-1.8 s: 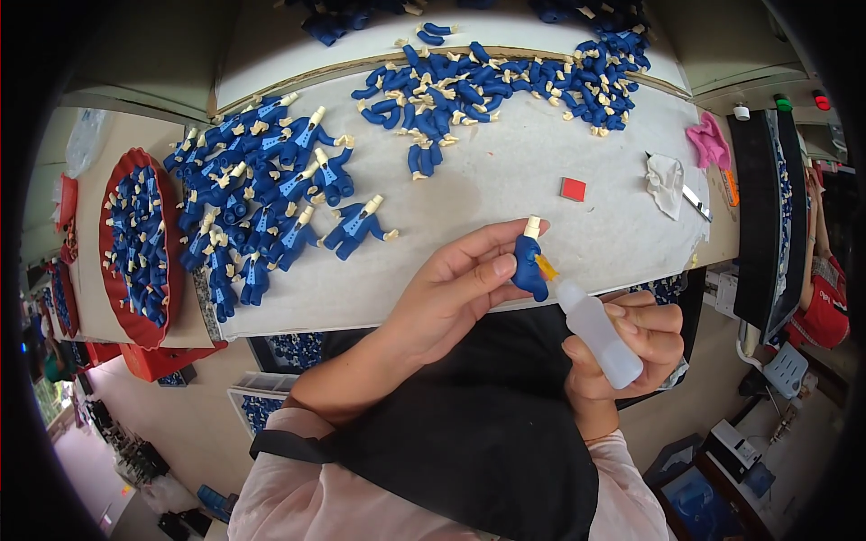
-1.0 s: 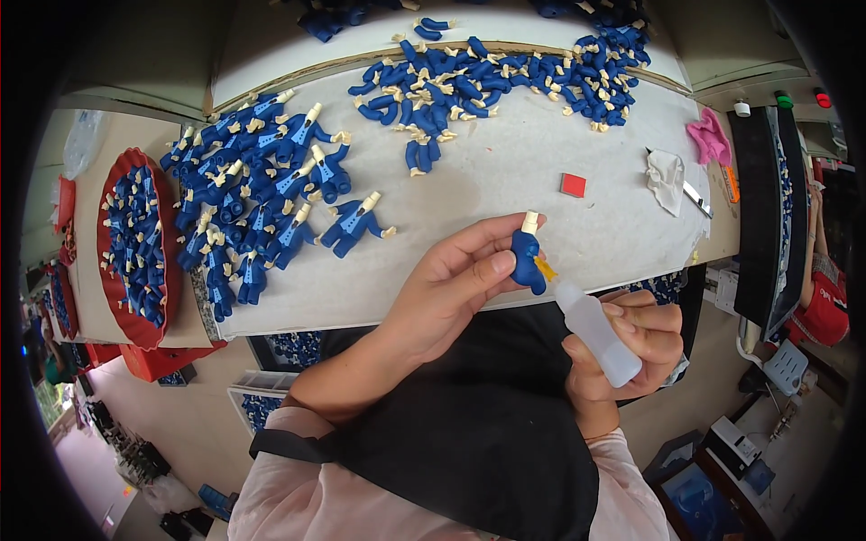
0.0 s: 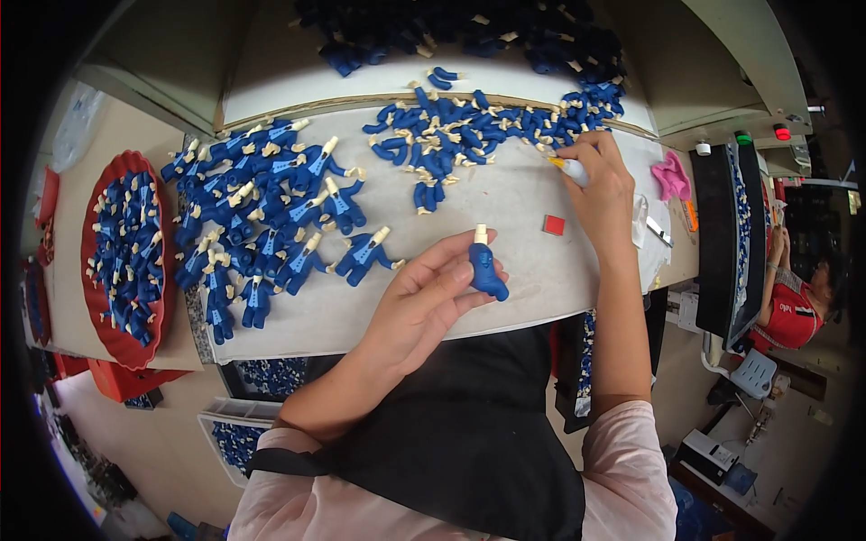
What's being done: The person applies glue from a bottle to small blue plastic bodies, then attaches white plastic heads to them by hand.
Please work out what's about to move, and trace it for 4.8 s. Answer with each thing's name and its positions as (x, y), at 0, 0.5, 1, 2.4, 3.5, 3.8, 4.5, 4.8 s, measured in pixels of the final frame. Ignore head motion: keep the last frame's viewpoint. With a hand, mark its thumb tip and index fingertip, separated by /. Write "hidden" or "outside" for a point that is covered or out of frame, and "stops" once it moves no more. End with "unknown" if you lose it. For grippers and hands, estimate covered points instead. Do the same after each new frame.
translucent glue bottle with yellow nozzle: (572, 170) (601, 194) (599, 330) (572, 350) (554, 379) (552, 376) (532, 361) (559, 334)
blue toy body with cream neck: (484, 268) (493, 269) (511, 286) (517, 298) (514, 310) (514, 310) (499, 304) (499, 275)
blue toy arm with cream hand: hidden (574, 177) (537, 292) (531, 300) (509, 321) (504, 319) (490, 309) (486, 276)
left hand: (466, 267)/(487, 236) (473, 269)/(493, 239) (498, 289)/(513, 254) (508, 309)/(515, 266) (498, 303)/(518, 269) (495, 295)/(528, 273) (481, 290)/(505, 268) (481, 263)/(497, 240)
right hand: (568, 173)/(570, 153) (581, 194)/(579, 168) (541, 302)/(553, 292) (532, 302)/(542, 293) (515, 342)/(536, 334) (513, 341)/(533, 326) (506, 329)/(520, 317) (532, 313)/(557, 294)

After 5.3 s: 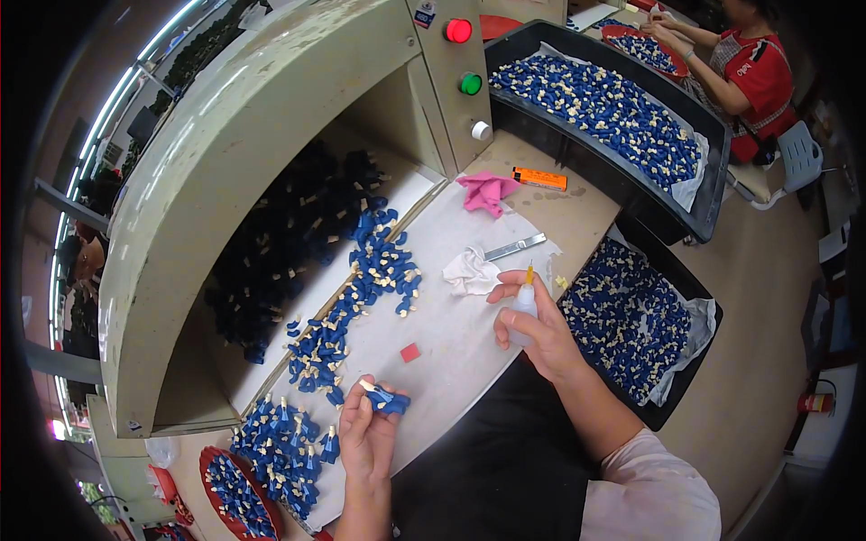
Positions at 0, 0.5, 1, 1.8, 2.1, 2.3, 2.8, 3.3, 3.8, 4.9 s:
translucent glue bottle with yellow nozzle: (524, 312) (525, 327) (488, 368) (444, 450) (444, 449) (445, 448) (445, 445) (449, 446) (445, 442) (442, 440)
blue toy body with cream neck: (386, 400) (416, 381) (407, 407) (405, 429) (406, 428) (408, 428) (408, 429) (404, 426) stops
blue toy arm with cream hand: (379, 406) (405, 386) hidden hidden hidden hidden hidden hidden hidden hidden
left hand: (365, 400)/(370, 377) (388, 384)/(398, 353) (390, 409)/(399, 378) (387, 424)/(404, 396) (388, 423)/(405, 395) (389, 423)/(406, 395) (391, 425)/(407, 397) (393, 425)/(397, 398) stops
right hand: (505, 317)/(503, 279) (521, 339)/(517, 304) (473, 388)/(494, 348) (438, 478)/(443, 442) (437, 476)/(442, 442) (438, 476)/(444, 440) (437, 471)/(445, 438) (440, 470)/(446, 440) (437, 467)/(445, 437) (432, 463)/(446, 429)

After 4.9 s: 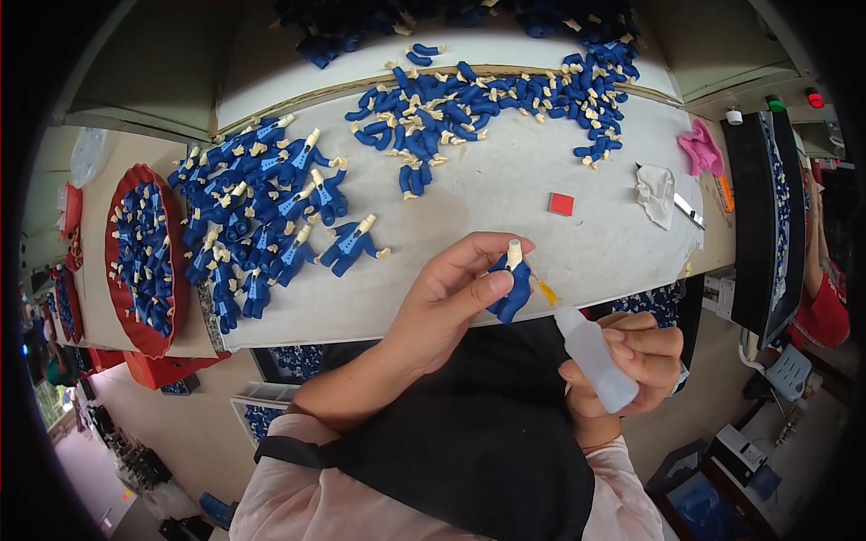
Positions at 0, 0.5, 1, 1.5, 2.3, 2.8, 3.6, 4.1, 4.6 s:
translucent glue bottle with yellow nozzle: (594, 357) (507, 199) (468, 193) (608, 290) (587, 320) (570, 329) (555, 291) hidden hidden
blue toy body with cream neck: (510, 285) (443, 320) (407, 320) (506, 278) (504, 278) (499, 280) (495, 261) stops
blue toy arm with cream hand: hidden hidden hidden hidden (483, 272) (475, 277) (472, 262) stops
blue toy arm with cream hand: hidden hidden (431, 182) (552, 257) (534, 279) (526, 282) (515, 257) (510, 254) (509, 253)
left hand: (508, 277)/(521, 246) (427, 306)/(461, 269) (392, 312)/(423, 271) (491, 272)/(501, 234) (502, 290)/(503, 253) (500, 291)/(495, 263) (492, 267)/(494, 236) stops
right hand: (544, 375)/(616, 350) (476, 202)/(482, 170) (447, 197)/(459, 180) (551, 268)/(560, 252) (538, 294)/(549, 282) (528, 297)/(535, 274) (521, 281)/(526, 260) unknown

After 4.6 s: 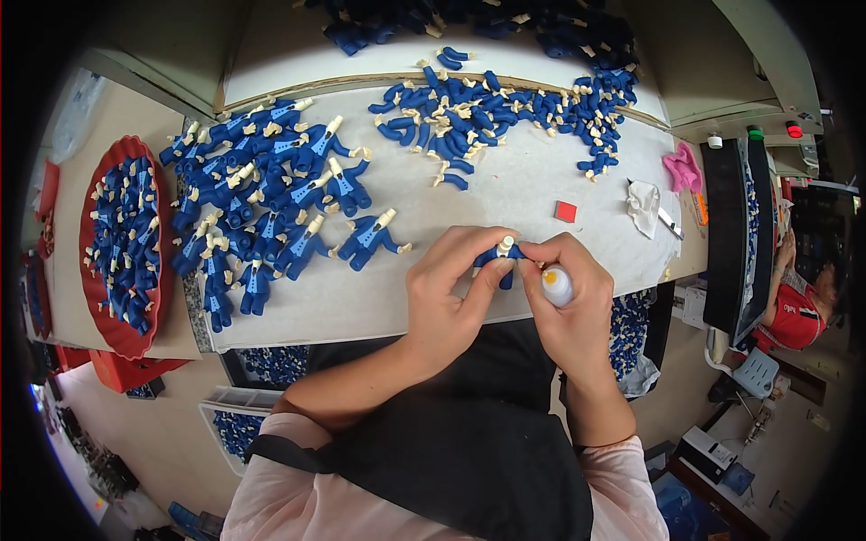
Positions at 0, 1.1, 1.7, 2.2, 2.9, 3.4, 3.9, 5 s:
translucent glue bottle with yellow nozzle: hidden (561, 347) (573, 312) (584, 324) (575, 302) (604, 305) (570, 325) (596, 275)
blue toy body with cream neck: (503, 258) (529, 295) (530, 281) (521, 276) (517, 270) (501, 285) (516, 305) (391, 239)
blue toy arm with cream hand: (483, 257) hidden hidden (502, 273) (499, 268) hidden hidden hidden
blue toy arm with cream hand: (522, 253) (499, 280) (520, 255) (544, 285) (541, 270) (510, 249) (523, 272) (412, 226)
left hand: (502, 261)/(506, 237) (501, 253)/(533, 256) (513, 269)/(530, 248) (516, 287)/(520, 247) (513, 279)/(517, 245) (487, 261)/(516, 245) (508, 279)/(521, 250) (402, 232)/(412, 219)

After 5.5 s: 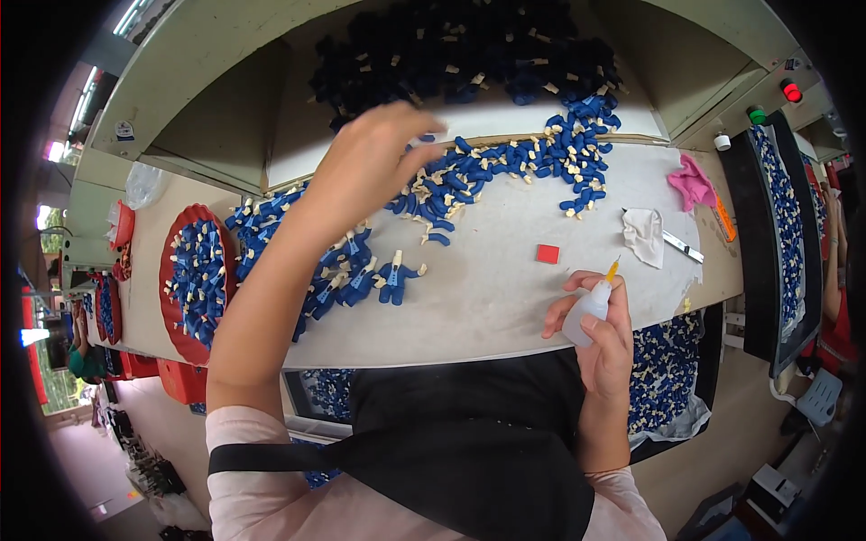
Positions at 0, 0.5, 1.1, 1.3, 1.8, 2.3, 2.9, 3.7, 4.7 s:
translucent glue bottle with yellow nozzle: (589, 312) (597, 315) (595, 379) (571, 394) (555, 391) (556, 391) (551, 390) stops
blue toy body with cream neck: hidden (448, 133) (497, 319) (502, 324) (503, 330) (502, 329) (502, 328) (495, 315) (504, 325)
left hand: (436, 157)/(434, 137) (453, 126)/(466, 110) (479, 312)/(511, 293) (483, 314)/(516, 297) (485, 321)/(518, 304) (484, 322)/(514, 304) (483, 323)/(514, 305) (477, 313)/(502, 287) (485, 314)/(517, 293)
right hand: (586, 321)/(586, 283) (592, 328)/(603, 271) (566, 406)/(624, 361) (524, 415)/(593, 381) (510, 404)/(576, 383) (512, 402)/(576, 382) (509, 401)/(574, 383) (507, 402)/(567, 385) (503, 404)/(567, 384)

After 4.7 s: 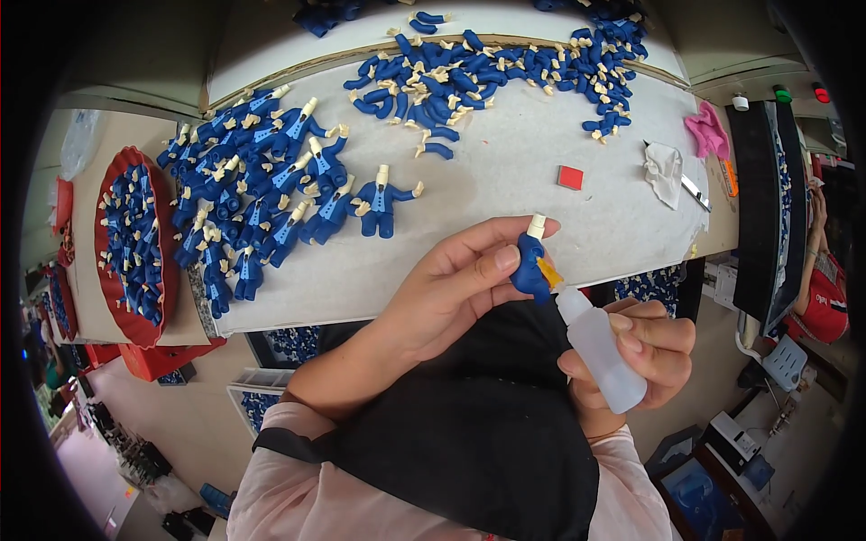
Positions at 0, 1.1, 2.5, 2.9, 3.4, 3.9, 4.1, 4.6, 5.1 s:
translucent glue bottle with yellow nozzle: (601, 349) (598, 350) (669, 201) (635, 287) (618, 305) (599, 324) (596, 334) (564, 345) (557, 346)
blue toy body with cream neck: (530, 262) (524, 256) (509, 237) (521, 249) (537, 271) (531, 262) (533, 266) (521, 259) (519, 263)
blue toy arm with cream hand: hidden hidden (613, 177) (567, 252) (557, 259) (546, 266) (546, 273) (526, 271) (515, 281)
left hand: (512, 249)/(541, 223) (506, 245)/(533, 218) (487, 225)/(519, 205) (505, 243)/(527, 216) (519, 264)/(543, 239) (520, 265)/(534, 230) (523, 272)/(534, 231) (513, 269)/(524, 220) (501, 258)/(525, 224)
right hand: (543, 365)/(625, 342) (542, 361)/(621, 342) (616, 186)/(630, 176) (569, 265)/(583, 253) unknown

